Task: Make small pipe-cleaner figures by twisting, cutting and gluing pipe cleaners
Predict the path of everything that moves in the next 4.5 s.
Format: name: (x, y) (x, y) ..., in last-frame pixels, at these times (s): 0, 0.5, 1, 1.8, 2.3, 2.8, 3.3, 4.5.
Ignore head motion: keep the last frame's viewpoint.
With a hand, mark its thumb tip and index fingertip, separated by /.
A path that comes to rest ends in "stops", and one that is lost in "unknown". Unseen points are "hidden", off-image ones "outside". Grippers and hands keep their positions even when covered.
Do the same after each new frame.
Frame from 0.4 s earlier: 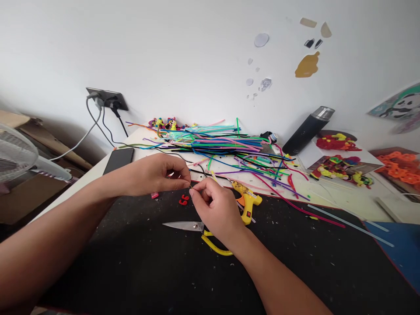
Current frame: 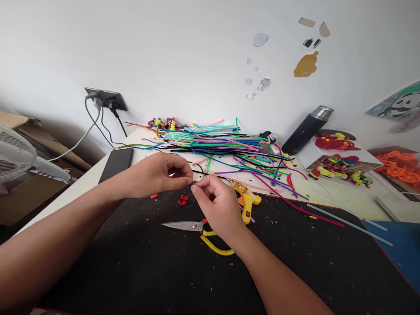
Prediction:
short black pipe-cleaner piece: (194, 182) (201, 176) stops
left hand: (193, 182)/(188, 184) (205, 174)/(196, 179) (206, 173)/(198, 177) (200, 173)/(202, 177) stops
right hand: (194, 187)/(197, 194) (198, 178)/(203, 187) stops

